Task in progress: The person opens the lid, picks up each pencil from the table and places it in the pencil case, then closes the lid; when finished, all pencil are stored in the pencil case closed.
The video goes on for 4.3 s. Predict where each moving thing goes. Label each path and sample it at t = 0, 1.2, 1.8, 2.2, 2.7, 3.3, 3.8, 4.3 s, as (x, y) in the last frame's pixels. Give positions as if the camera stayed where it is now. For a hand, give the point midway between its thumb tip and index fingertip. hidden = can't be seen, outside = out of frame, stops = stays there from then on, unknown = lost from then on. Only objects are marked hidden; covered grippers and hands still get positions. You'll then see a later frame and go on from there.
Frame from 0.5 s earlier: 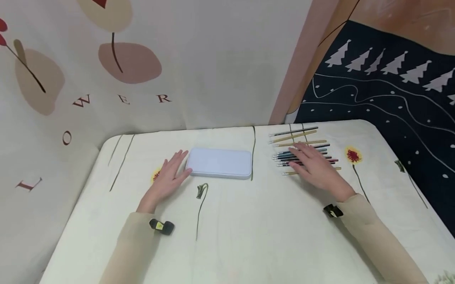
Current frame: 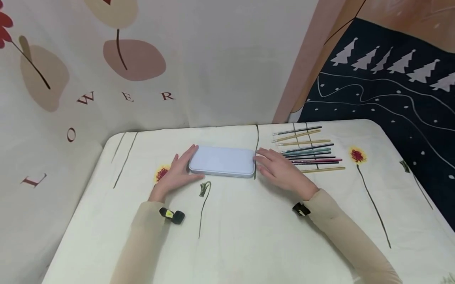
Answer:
light blue pencil case: (222, 162) (222, 155) stops
left hand: (194, 161) (196, 153) (196, 152) (196, 153) (197, 153) (197, 157) (196, 157) (194, 154)
right hand: (250, 163) (219, 155) (220, 153) (220, 154) (220, 154) (220, 149) (238, 146) (243, 142)

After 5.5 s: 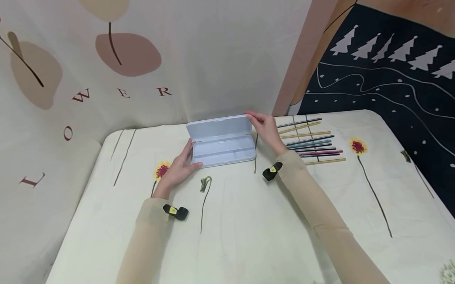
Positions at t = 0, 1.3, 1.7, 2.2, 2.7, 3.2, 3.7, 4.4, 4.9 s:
right hand: (240, 114) (244, 121) (244, 122) (250, 123) (266, 123) (280, 128) (293, 131) (307, 143) (318, 152)

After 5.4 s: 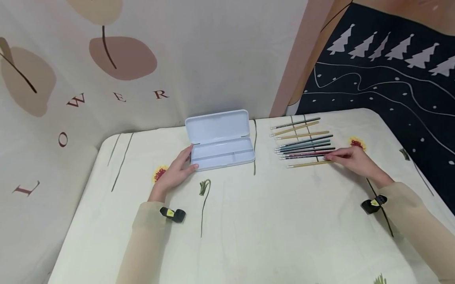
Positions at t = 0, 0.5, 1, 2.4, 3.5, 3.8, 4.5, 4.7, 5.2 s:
yellow pencil: (315, 163) (317, 164) (316, 163) (291, 161) (278, 154) (272, 153) (256, 152) (252, 150) (241, 149)
right hand: (323, 158) (323, 162) (322, 163) (301, 160) (288, 154) (282, 153) (267, 150) (262, 148) (251, 147)

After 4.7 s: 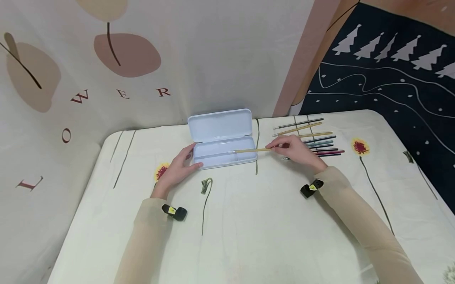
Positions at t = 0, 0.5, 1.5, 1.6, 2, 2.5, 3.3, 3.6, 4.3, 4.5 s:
yellow pencil: (255, 150) (244, 148) (227, 148) (226, 148) (224, 148) (221, 149) hidden hidden hidden hidden
right hand: (265, 148) (254, 146) (237, 145) (236, 145) (232, 145) (228, 146) (229, 148) (232, 148) (250, 147) (256, 147)

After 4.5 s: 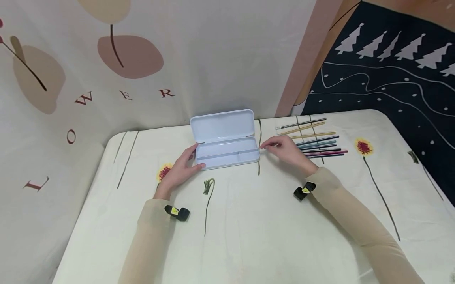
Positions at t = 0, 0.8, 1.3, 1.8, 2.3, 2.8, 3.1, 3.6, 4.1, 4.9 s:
dark navy pencil: (318, 156) (318, 156) (318, 156) (318, 156) (318, 156) (315, 157) (314, 158) (308, 158) (298, 156) (277, 152)
right hand: (258, 147) (286, 151) (304, 152) (320, 153) (324, 152) (324, 155) (324, 156) (319, 157) (308, 157) (289, 152)

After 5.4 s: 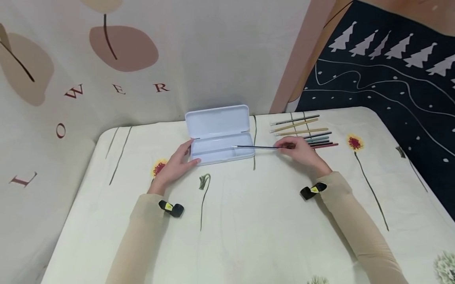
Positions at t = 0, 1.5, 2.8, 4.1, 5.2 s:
dark navy pencil: (262, 147) (227, 145) (222, 142) stops
right hand: (270, 148) (236, 144) (232, 143) (254, 146) (292, 145)

